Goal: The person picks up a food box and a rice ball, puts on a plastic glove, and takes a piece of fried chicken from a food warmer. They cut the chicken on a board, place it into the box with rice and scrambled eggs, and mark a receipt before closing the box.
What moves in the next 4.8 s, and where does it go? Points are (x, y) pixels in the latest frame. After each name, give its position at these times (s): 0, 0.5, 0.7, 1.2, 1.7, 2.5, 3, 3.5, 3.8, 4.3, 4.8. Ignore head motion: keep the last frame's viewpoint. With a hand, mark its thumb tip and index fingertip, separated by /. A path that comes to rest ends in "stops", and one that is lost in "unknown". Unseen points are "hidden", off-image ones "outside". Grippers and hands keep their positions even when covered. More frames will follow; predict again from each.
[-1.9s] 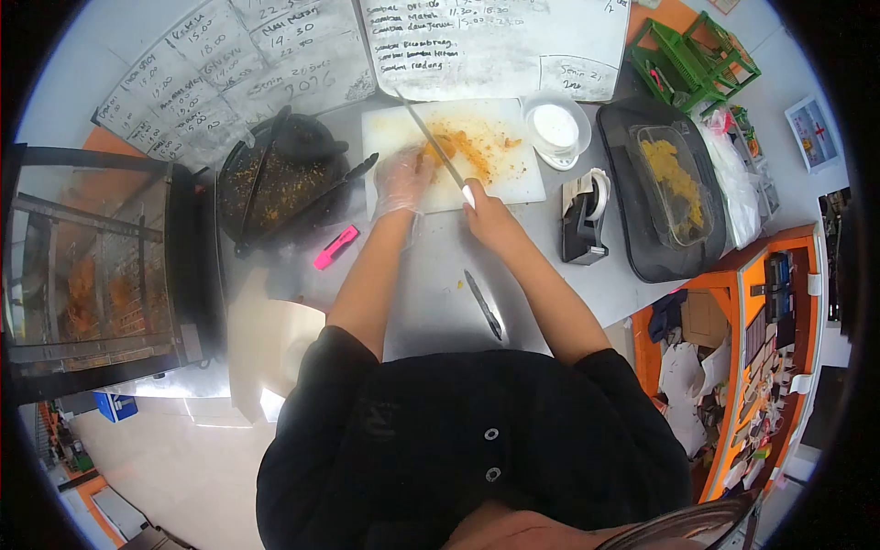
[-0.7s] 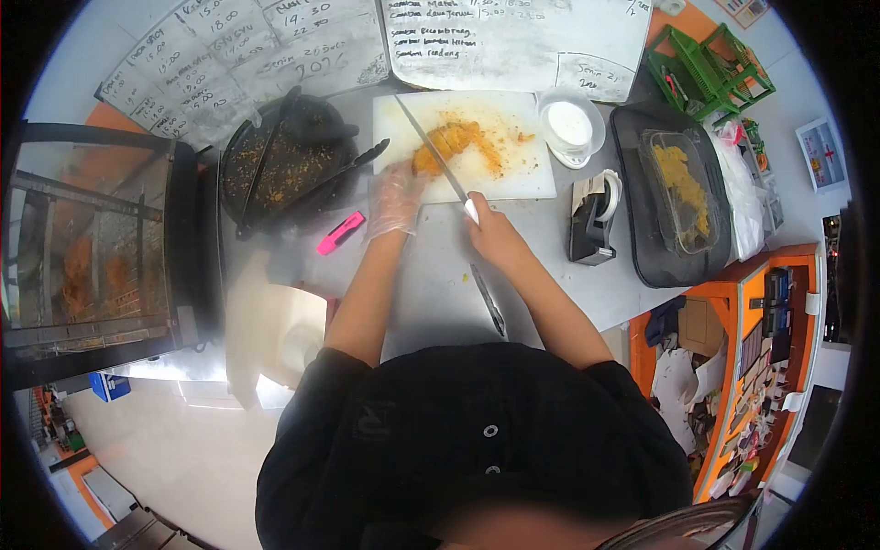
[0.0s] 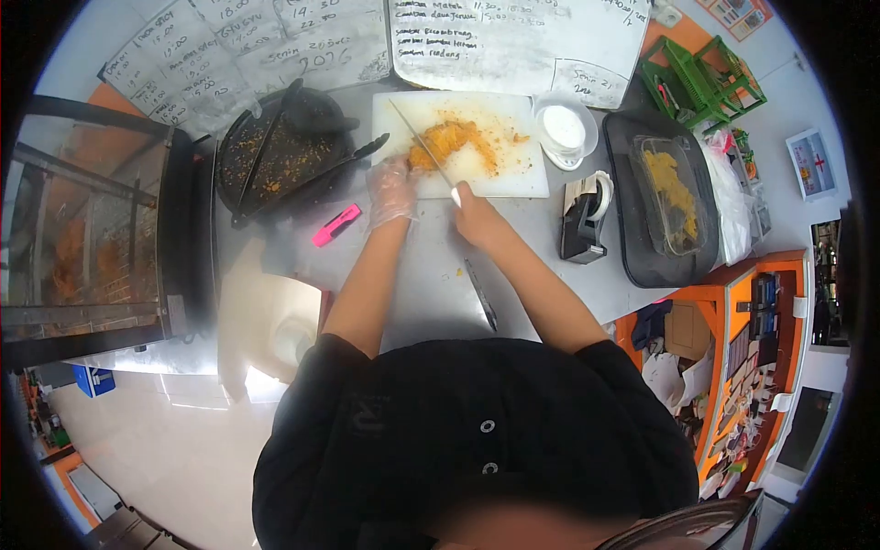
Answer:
white-handled kitchen knife: (433, 159) (428, 162) (419, 155) (500, 178) (520, 198) (514, 188) (492, 164) (487, 171) (494, 180) stops
piece of fried chicken: (439, 146) (436, 144) (435, 146) (446, 145) (442, 149) (391, 135) (298, 296) stops
red paper food box: (290, 334) (290, 334) (290, 334) (290, 334) (290, 334) (290, 334) (290, 334) (290, 334) (290, 334) (261, 380) (300, 359)
left hand: (421, 169)/(411, 159) (415, 171)/(408, 165) (415, 172)/(406, 168) (422, 159)/(437, 125) (411, 165)/(465, 138) (402, 158)/(412, 124) (300, 324)/(288, 285) (236, 427)/(236, 418) (223, 432)/(228, 429) (227, 427)/(229, 421) (252, 425)/(251, 421)
right hand: (457, 208)/(459, 190) (450, 212)/(453, 191) (443, 198)/(445, 182) (506, 231)/(511, 211) (524, 248)/(531, 228) (521, 235)/(528, 214) (515, 215)/(516, 189) (510, 231)/(504, 214) (379, 357)/(360, 346) (314, 391)/(303, 378) (347, 378)/(344, 371)

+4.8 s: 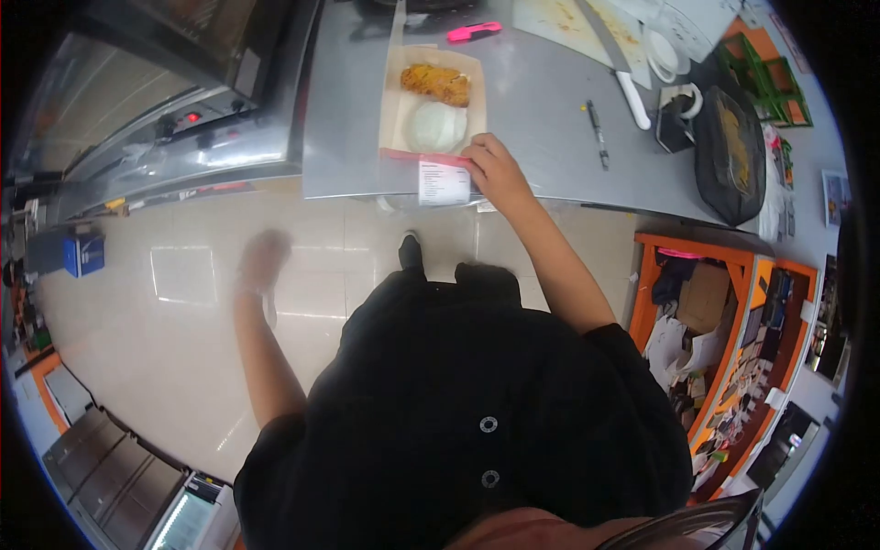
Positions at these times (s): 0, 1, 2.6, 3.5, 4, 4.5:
small green sauce packet: hidden hidden (789, 66) (496, 141) hidden hidden
left hand: (284, 243)/(283, 241) (700, 214)/(695, 215) (631, 375)/(632, 369) (559, 361)/(551, 359) (702, 210)/(687, 199) (708, 176)/(703, 176)
right hand: (464, 164)/(465, 153) (712, 284)/(716, 274) (789, 67)/(787, 65) (506, 92)/(483, 91) (770, 195)/(770, 195) (761, 205)/(755, 197)

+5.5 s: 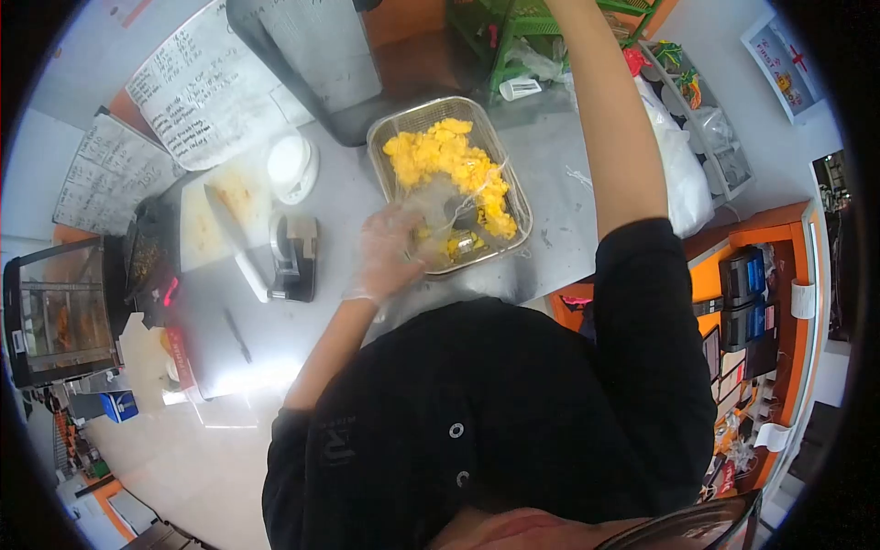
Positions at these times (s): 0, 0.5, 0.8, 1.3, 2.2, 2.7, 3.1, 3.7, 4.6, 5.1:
metal measuring scoop: (465, 217) (463, 221) (458, 235) (457, 248) (452, 200) (441, 189) (434, 190) (434, 209) (455, 215) (460, 228)

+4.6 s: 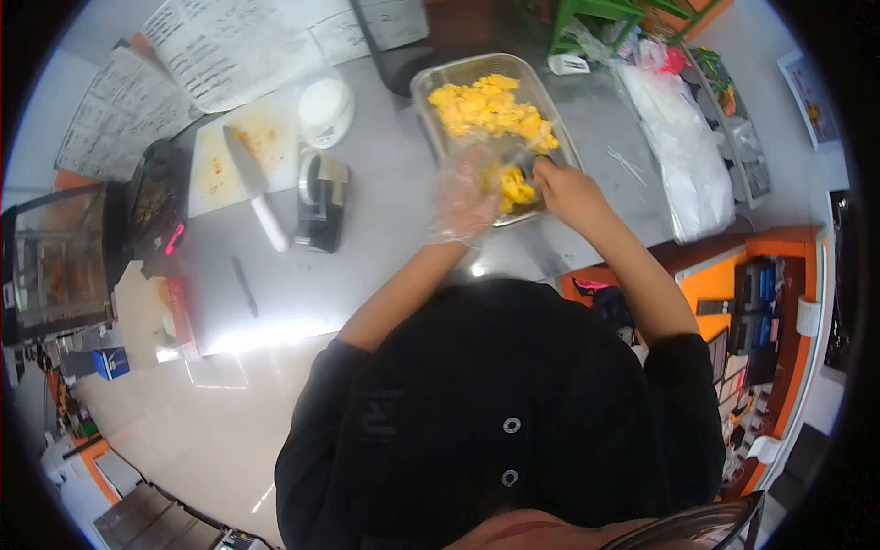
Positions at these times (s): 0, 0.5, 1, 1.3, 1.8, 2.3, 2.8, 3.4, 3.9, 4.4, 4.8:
metal measuring scoop: (527, 165) (520, 183) (497, 203) (516, 174) (497, 190) (490, 202) (495, 197) (516, 191) (525, 192) (535, 198) (538, 197)
portion of scrambled eggs: hidden hidden hidden hidden hidden (481, 197) (487, 192) (511, 188) (520, 189) (531, 196) (537, 193)
left hand: (492, 187)/(481, 151) (486, 206)/(474, 165) (487, 208)/(472, 166) (481, 207)/(465, 165) (473, 204)/(456, 160) (476, 213)/(466, 173) (492, 214)/(473, 161) (492, 203)/(494, 164) (492, 203)/(495, 158) (513, 200)/(535, 163) (544, 197)/(545, 165)
right hand: (539, 187)/(537, 181) (544, 199)/(542, 194) (522, 208)/(519, 213) (540, 185)/(535, 190) (518, 202)/(512, 198) (518, 205)/(503, 207) (529, 206)/(510, 204) (544, 206)/(529, 199) (557, 205)/(541, 201) (564, 203)/(550, 200) (564, 206)/(549, 203)

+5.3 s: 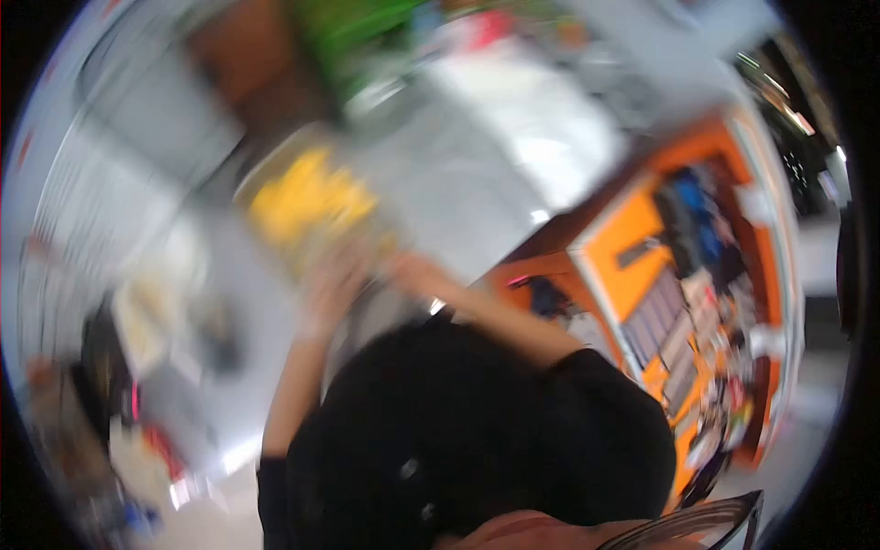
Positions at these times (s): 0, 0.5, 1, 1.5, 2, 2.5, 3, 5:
red paper food box: (155, 451) (155, 451) (155, 451) (154, 472) (158, 457) stops
metal measuring scoop: (367, 257) (362, 256) (363, 238) (188, 367) (158, 451) (163, 461) (157, 464) hidden
portion of scrambled eggs: (358, 253) (354, 246) (349, 238) (167, 403) (149, 464) (171, 476) stops
left hand: (363, 270)/(363, 250) (371, 260)/(367, 235) (220, 318)/(229, 285) (175, 484)/(178, 483) (174, 472)/(175, 477) (179, 492)/(170, 492) (190, 500)/(182, 498) unknown
right hand: (386, 265)/(379, 264) (386, 266)/(381, 271) (387, 257)/(378, 252) (190, 398)/(185, 395) (152, 460)/(155, 458) (169, 464)/(163, 466) (166, 468)/(158, 472) unknown

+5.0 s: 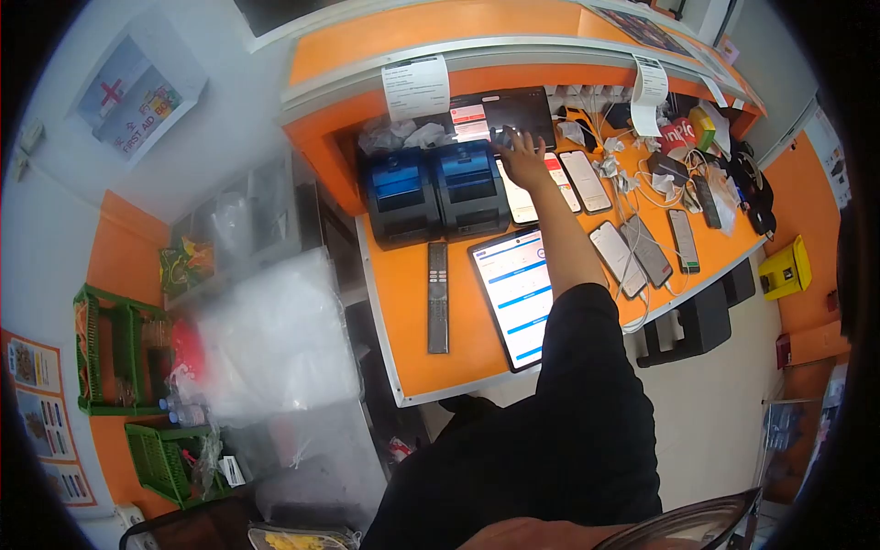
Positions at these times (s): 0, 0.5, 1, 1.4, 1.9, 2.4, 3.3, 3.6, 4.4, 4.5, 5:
black mesh food cover: (186, 531) (186, 531) (268, 540) (317, 538) (310, 547) stops

